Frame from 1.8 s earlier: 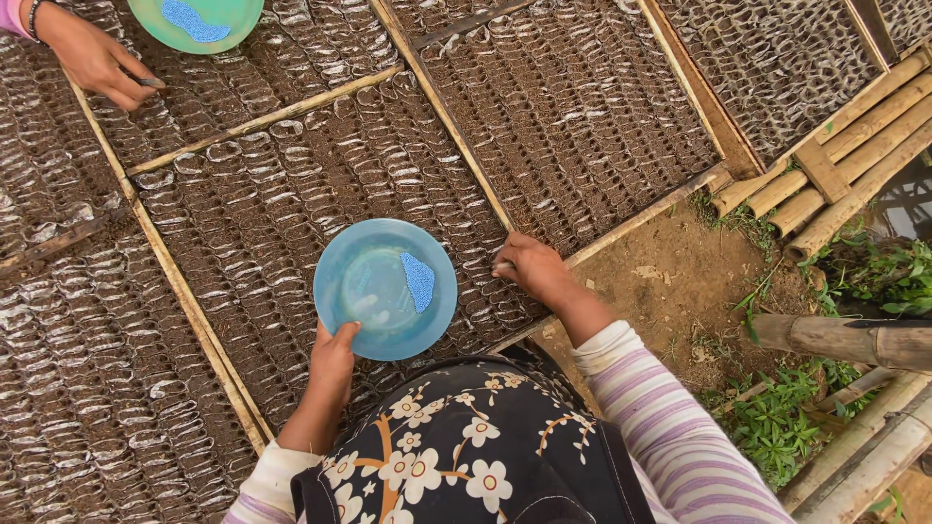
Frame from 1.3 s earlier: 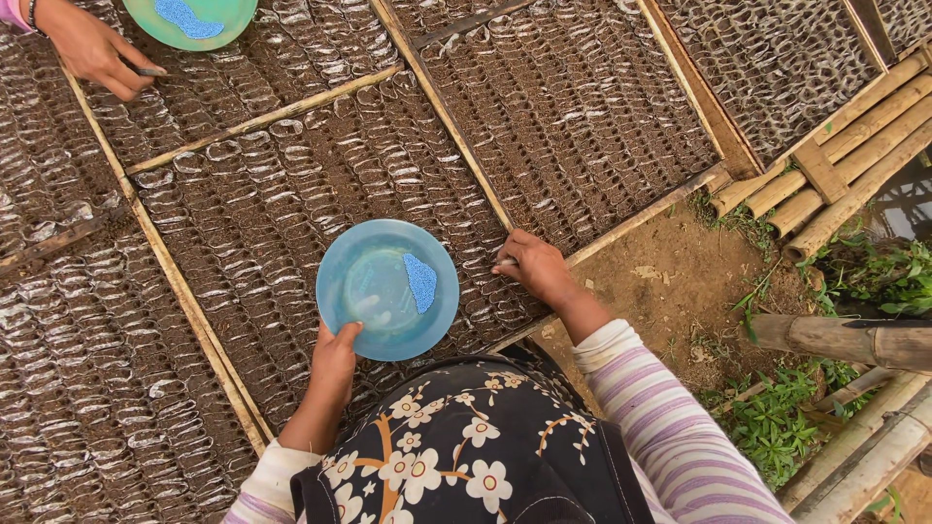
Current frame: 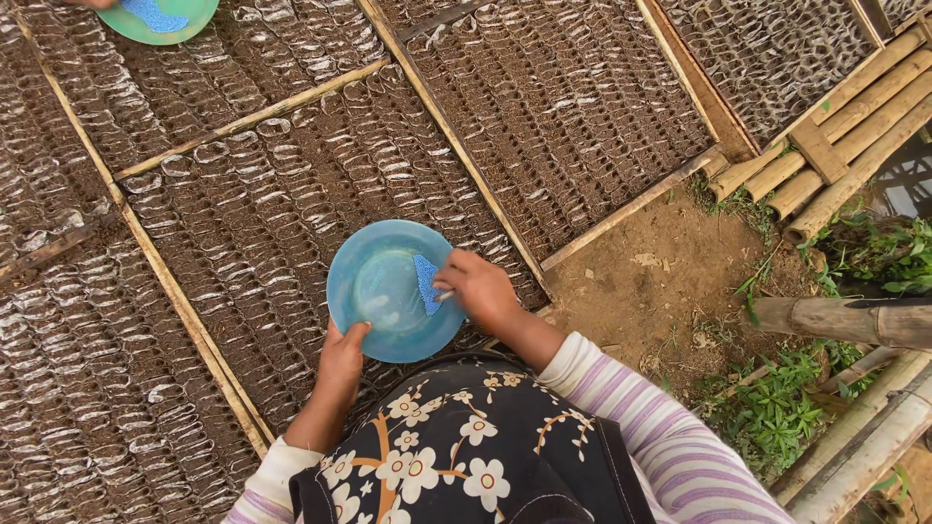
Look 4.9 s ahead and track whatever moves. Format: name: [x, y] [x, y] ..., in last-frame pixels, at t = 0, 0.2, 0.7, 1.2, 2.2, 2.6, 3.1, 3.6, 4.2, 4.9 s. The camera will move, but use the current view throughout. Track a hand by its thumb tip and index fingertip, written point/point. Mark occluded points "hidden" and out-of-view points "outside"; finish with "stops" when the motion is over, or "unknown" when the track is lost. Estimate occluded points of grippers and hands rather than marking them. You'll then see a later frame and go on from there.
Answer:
small metal tweezers: [444, 295] [512, 245] [518, 265] [543, 253] [540, 232] [542, 251] [538, 259] [526, 260] [509, 263] [518, 255]
right hand: [435, 287]/[442, 285] [499, 254]/[500, 252] [509, 272]/[508, 269] [584, 217]/[532, 231] [546, 247]/[548, 221] [536, 257]/[530, 244] [519, 260]/[513, 258] [511, 260]/[507, 258] [501, 264]/[499, 261] [509, 257]/[506, 254]

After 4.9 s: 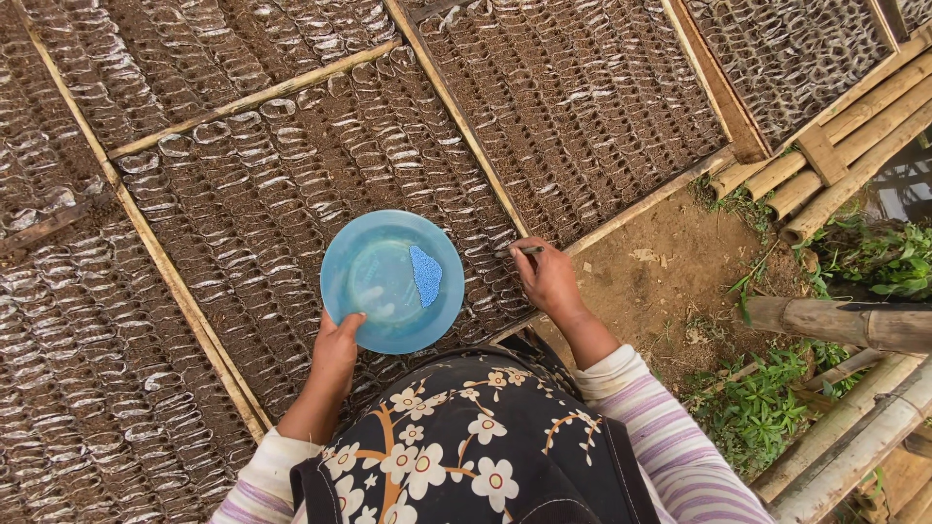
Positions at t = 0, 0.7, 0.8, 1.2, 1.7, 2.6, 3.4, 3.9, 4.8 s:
blue plastic bowl of blue seeds: [392, 282] [391, 282] [391, 282] [393, 281] [393, 282] [410, 283] [412, 288] [374, 272] [387, 281]
small metal tweezers: [526, 250] [531, 243] [534, 242] [544, 239] [522, 250] [484, 270] [462, 277] [541, 266] [536, 276]
left hand: [363, 314]/[346, 295] [362, 316]/[346, 295] [363, 315]/[344, 293] [368, 314]/[348, 291] [366, 316]/[346, 292] [379, 315]/[364, 293] [380, 320]/[366, 296] [350, 305]/[327, 284] [361, 313]/[343, 289]
right hand: [517, 253]/[514, 249] [519, 249]/[515, 249] [524, 252]/[519, 253] [531, 243]/[527, 245] [511, 253]/[509, 250] [481, 273]/[479, 267] [457, 283]/[459, 280] [521, 282]/[524, 274] [522, 283]/[523, 281]

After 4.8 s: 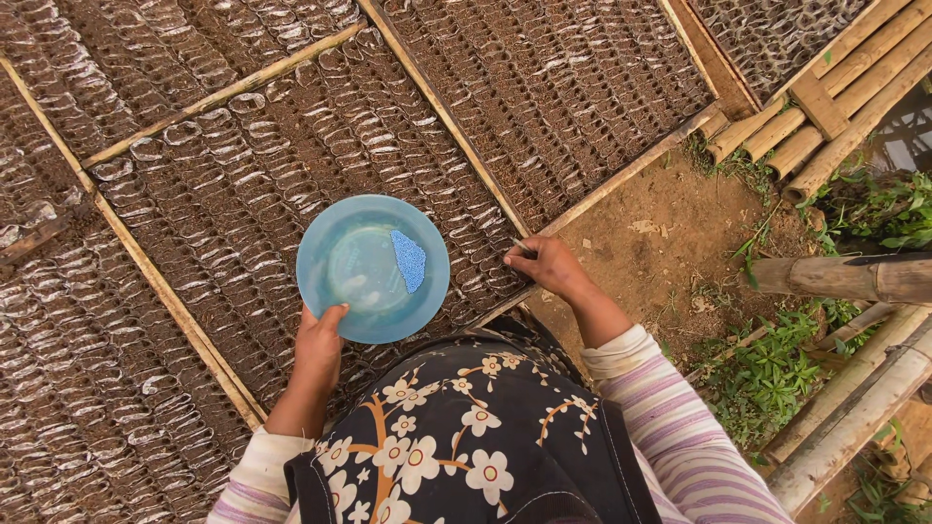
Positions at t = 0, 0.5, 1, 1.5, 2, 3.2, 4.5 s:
blue plastic bowl of blue seeds: [373, 269] [375, 270] [384, 269] [420, 277] [421, 276] [388, 265] [414, 272]
small metal tweezers: [524, 253] [527, 259] [528, 264] [450, 276] [481, 259] [528, 275] [450, 275]
left hand: [349, 303]/[329, 281] [351, 304]/[332, 285] [360, 304]/[341, 285] [386, 311]/[376, 288] [387, 309]/[376, 286] [363, 298]/[343, 279] [383, 303]/[371, 281]
right hand: [510, 261]/[511, 259] [515, 266]/[515, 265] [519, 275]/[518, 271] [455, 276]/[450, 266] [471, 272]/[473, 266] [521, 291]/[524, 283] [456, 279]/[450, 270]

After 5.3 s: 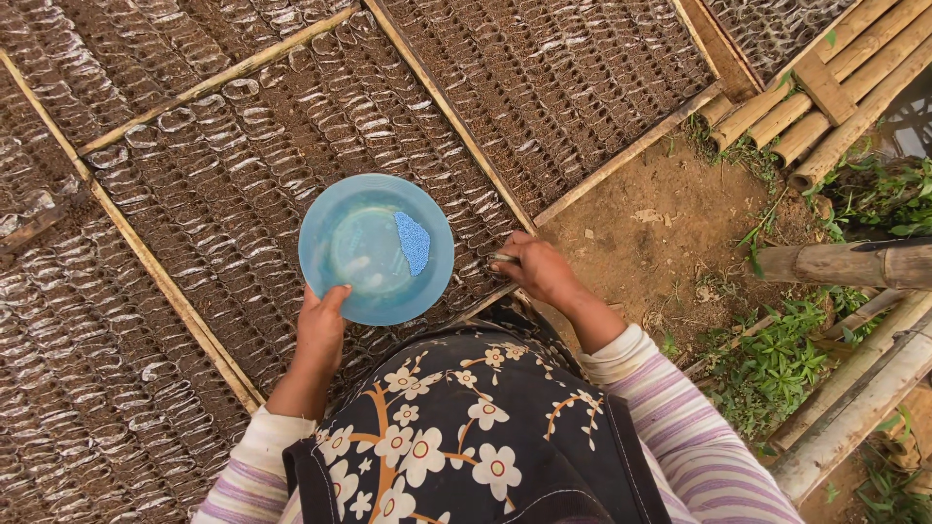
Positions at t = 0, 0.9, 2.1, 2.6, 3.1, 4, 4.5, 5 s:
blue plastic bowl of blue seeds: [376, 249] [395, 252] [360, 247] [358, 247] [355, 248] [365, 252] [375, 254] [321, 242]
small metal tweezers: [502, 258] [489, 235] [487, 249] [483, 242] [475, 241] [452, 234] [419, 246] [470, 210]
left hand: [354, 284]/[334, 264] [368, 288]/[352, 266] [334, 286]/[310, 266] [334, 287]/[308, 266] [332, 288]/[309, 268] [341, 290]/[325, 270] [348, 291]/[330, 272] [300, 285]/[280, 270]
right hand: [499, 268]/[497, 267] [473, 247]/[474, 242] [485, 258]/[481, 254] [480, 253]/[479, 245] [472, 252]/[474, 244] [438, 240]/[435, 237] [419, 254]/[418, 246] [462, 228]/[465, 225]

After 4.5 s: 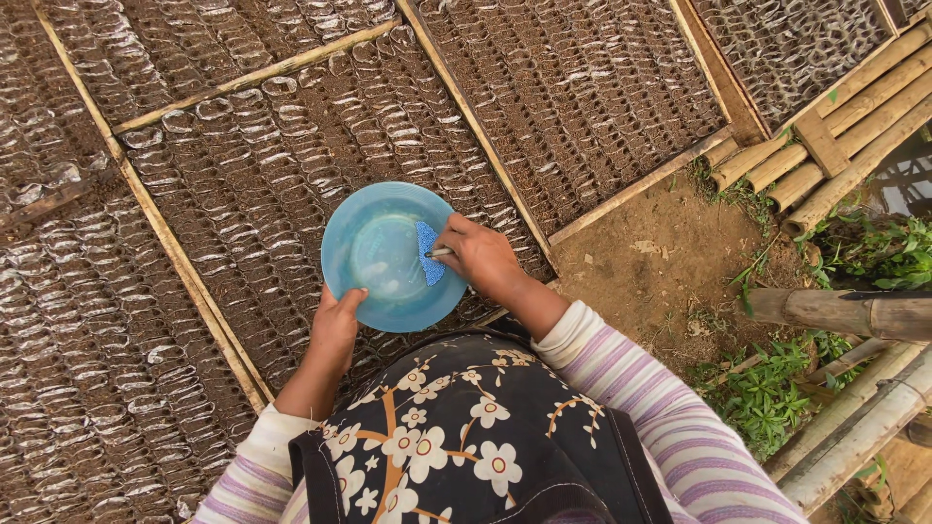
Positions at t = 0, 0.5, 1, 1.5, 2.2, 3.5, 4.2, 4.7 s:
blue plastic bowl of blue seeds: [395, 256] [343, 240] [334, 245] stops
small metal tweezers: [440, 252] [491, 222] [486, 227] [482, 217] [511, 214] [491, 230] [490, 232] [497, 225]
left hand: [366, 290]/[349, 270] [319, 280]/[300, 263] [312, 286]/[286, 268] [311, 289]/[284, 272] stops
right hand: [439, 260]/[438, 252] [481, 239]/[484, 236] [476, 241]/[477, 238] [476, 228]/[478, 228] [506, 199]/[495, 219] [481, 235]/[480, 237] [479, 239]/[479, 238] [486, 231]/[484, 233]

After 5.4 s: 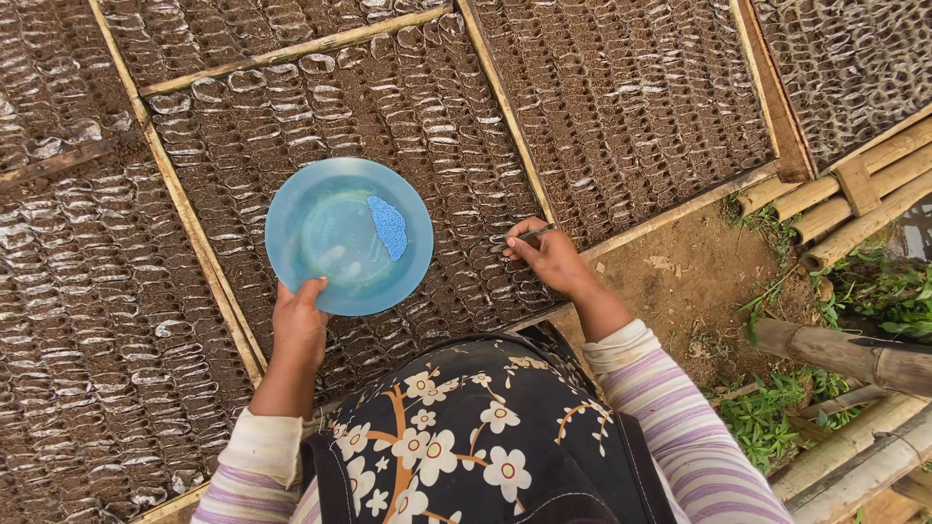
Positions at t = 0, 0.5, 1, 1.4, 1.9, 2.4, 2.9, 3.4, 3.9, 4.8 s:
blue plastic bowl of blue seeds: [349, 236] [349, 235] [349, 236] [349, 235] [349, 235] [348, 235] [349, 231] [371, 238] [403, 251] [353, 235]
small metal tweezers: [523, 237] [524, 236] [523, 235] [522, 234] [520, 218] [513, 230] [507, 246] [507, 212] [430, 254] [487, 209]
left hand: [324, 278]/[298, 258] [326, 275]/[299, 255] [323, 276]/[296, 256] [324, 277]/[298, 257] [323, 278]/[297, 258] [323, 276]/[297, 256] [325, 272]/[301, 253] [346, 278]/[325, 255] [370, 287]/[359, 268] [331, 275]/[308, 257]
right hand: [510, 242]/[509, 241] [517, 237]/[514, 236] [515, 235]/[513, 236] [517, 232]/[516, 233] [516, 214]/[513, 215] [501, 234]/[498, 226] [498, 247]/[487, 241] [502, 217]/[490, 219] [443, 246]/[441, 244] [485, 222]/[484, 220]

